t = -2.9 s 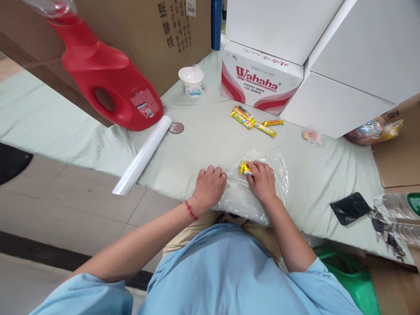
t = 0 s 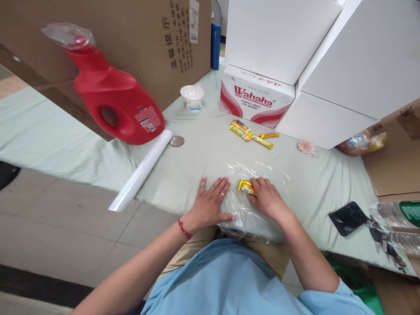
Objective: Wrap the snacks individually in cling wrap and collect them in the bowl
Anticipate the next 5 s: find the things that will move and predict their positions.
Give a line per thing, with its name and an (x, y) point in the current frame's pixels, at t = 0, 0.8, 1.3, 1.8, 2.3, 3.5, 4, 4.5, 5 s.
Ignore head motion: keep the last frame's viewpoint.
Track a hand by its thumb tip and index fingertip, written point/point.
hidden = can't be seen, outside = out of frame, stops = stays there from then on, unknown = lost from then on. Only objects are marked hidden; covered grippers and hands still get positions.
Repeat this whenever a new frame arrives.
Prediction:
cling wrap sheet: (253, 199) (253, 197) (255, 187) (252, 181) (252, 181) (251, 178) (248, 181) (248, 183) (245, 185)
left hand: (236, 217)/(232, 183) (214, 215)/(223, 199) (223, 210)/(225, 211) (224, 171)/(222, 174) (228, 190)/(224, 180) (249, 198)/(256, 190) (246, 202)/(253, 189) stops
right hand: (251, 194)/(249, 182) (275, 231)/(264, 223) (278, 201)/(270, 202) (277, 182)/(274, 183) (281, 180)/(270, 175) (261, 183)/(254, 172) (257, 181)/(258, 184) (236, 174)/(226, 175) (224, 173)/(224, 178)

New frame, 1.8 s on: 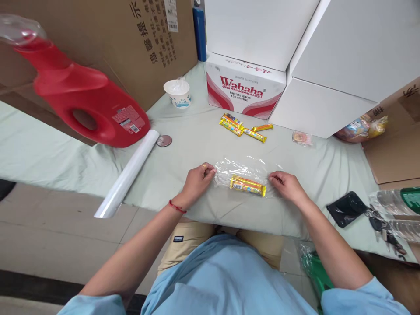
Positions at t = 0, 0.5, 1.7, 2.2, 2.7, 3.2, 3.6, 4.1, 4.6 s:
cling wrap sheet: (245, 178) (244, 178) (243, 175) (241, 178) (241, 180) (237, 182) (237, 178) (242, 175) (241, 182)
left hand: (214, 170)/(213, 173) (220, 189)/(216, 179) (241, 196)/(247, 187) (239, 200)/(246, 186) (240, 201)/(246, 187) (240, 203)/(246, 186) (240, 201)/(243, 183) (239, 197)/(244, 181) (236, 197)/(247, 184)
right hand: (271, 177)/(268, 179) (273, 176)/(261, 172) (252, 180)/(245, 169) (251, 178)/(252, 181) (228, 172)/(217, 173) (215, 171)/(215, 176) (229, 155)/(224, 150) (242, 161)/(242, 161) (247, 191)/(241, 193)

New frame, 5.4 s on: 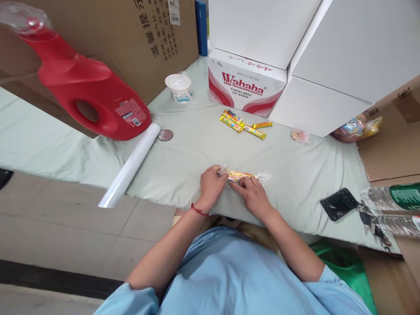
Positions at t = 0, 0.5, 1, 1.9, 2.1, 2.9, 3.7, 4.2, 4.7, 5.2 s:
cling wrap roll: (131, 165) (131, 165) (131, 165) (131, 165) (131, 165) (131, 165) (131, 165) (131, 165) (133, 166) (191, 172)
bunch of yellow snack bars: (239, 176) (240, 174) (242, 176) (233, 175) (231, 176) (239, 182) (300, 150) (305, 149) stops
cling wrap sheet: (241, 176) (244, 176) (246, 177) (234, 175) (231, 176) (239, 180) (300, 149) (304, 149) stops
left hand: (225, 173)/(223, 167) (246, 187)/(241, 171) (242, 188)/(242, 172) (243, 199)/(245, 187) (234, 200)/(241, 202) (233, 188)/(232, 180) (191, 206)/(191, 207) (108, 183)/(112, 182) (135, 177)/(131, 180) (188, 201)/(183, 199)
right hand: (243, 190)/(228, 183) (242, 197)/(233, 194) (267, 172)/(265, 177) (240, 173)/(237, 176) (240, 183)/(234, 175) (245, 176)/(239, 176) (301, 146)/(307, 149) unknown

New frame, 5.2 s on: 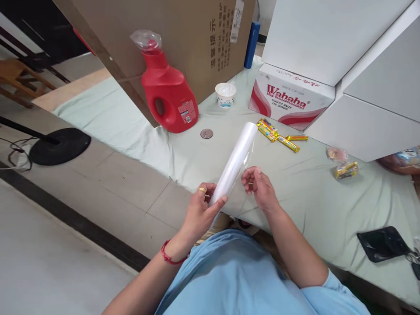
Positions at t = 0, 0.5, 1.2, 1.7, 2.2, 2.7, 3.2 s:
cling wrap roll: (232, 170) (245, 185) (232, 195) (241, 198) (237, 190) (239, 186) (224, 180)
cling wrap sheet: hidden (264, 172) (259, 188) (270, 191) (270, 190) (270, 191) (259, 189)
left hand: (226, 195)/(219, 192) (233, 201)/(242, 207) (232, 188)/(245, 194) (242, 191)/(242, 199) (246, 190)/(237, 191) (246, 188)/(235, 178) (229, 171)/(224, 167)
right hand: (256, 168)/(246, 179) (261, 181)/(266, 191) (277, 187)/(283, 199) (306, 189)/(307, 200) (303, 188)/(306, 197) (302, 189)/(303, 197) (287, 184)/(291, 191)

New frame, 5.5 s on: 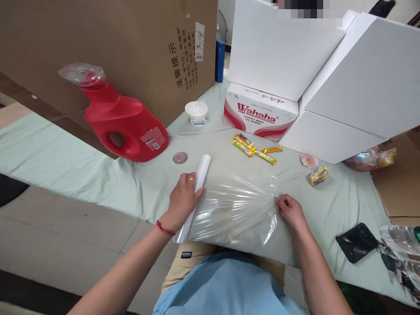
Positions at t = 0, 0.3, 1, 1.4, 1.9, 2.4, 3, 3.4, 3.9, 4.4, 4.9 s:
cling wrap roll: (194, 197) (207, 201) stops
bunch of yellow snack bars: (251, 149) (251, 149) (251, 149) (251, 149) (251, 147) (243, 145) (249, 187) (244, 194) (243, 194) (238, 195) (237, 196)
cling wrap sheet: (236, 208) (244, 203) (241, 206) (243, 212) stops
left hand: (200, 186)/(194, 174) (219, 203)/(224, 191) (257, 248)/(268, 235) (248, 224)/(252, 212) (249, 225)/(252, 212) (249, 225)/(252, 212) (249, 225)/(253, 212) (249, 228)/(254, 218) (248, 228)/(255, 217) (249, 228)/(253, 217) (226, 212)/(228, 201)
right hand: (274, 196)/(279, 206) (282, 195)/(282, 203) (271, 184)/(265, 180) (271, 161)/(270, 155) (269, 155)/(270, 151) (243, 153)/(248, 143) (253, 196)/(248, 185) (249, 194)/(245, 188) (245, 202)/(241, 188) (242, 203)/(238, 190) (240, 204)/(236, 191)

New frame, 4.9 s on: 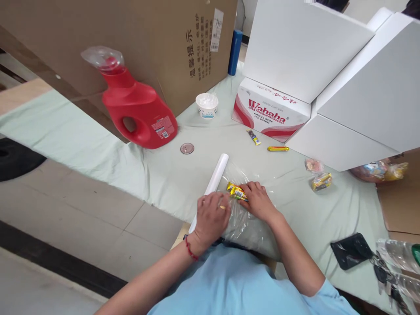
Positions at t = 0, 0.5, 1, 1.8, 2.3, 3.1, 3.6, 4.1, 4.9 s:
cling wrap roll: (209, 193) (196, 185) (194, 183) (195, 182) (194, 181) (191, 184) (173, 178) (149, 171) (143, 172)
bunch of yellow snack bars: (239, 192) (238, 193) (238, 193) (248, 196) (248, 196) (248, 196) (248, 196) (248, 196) (241, 202)
cling wrap sheet: (245, 210) (234, 204) (233, 201) (227, 202) (227, 202) (233, 199) (231, 201) (230, 200) (233, 204)
left hand: (227, 206)/(230, 196) (194, 185)/(188, 178) (196, 185)/(191, 186) (198, 186)/(192, 183) (204, 183)/(195, 174) (191, 173)/(186, 177) (181, 172)/(175, 175) (162, 167)/(153, 162) (223, 198)/(223, 184)
right hand: (240, 201)/(238, 188) (240, 201)/(239, 188) (240, 201)/(239, 188) (256, 220)/(251, 219) (219, 190)/(225, 174) (218, 192)/(225, 175) (219, 193)/(226, 176) (219, 193)/(226, 176) (230, 183)/(229, 171)

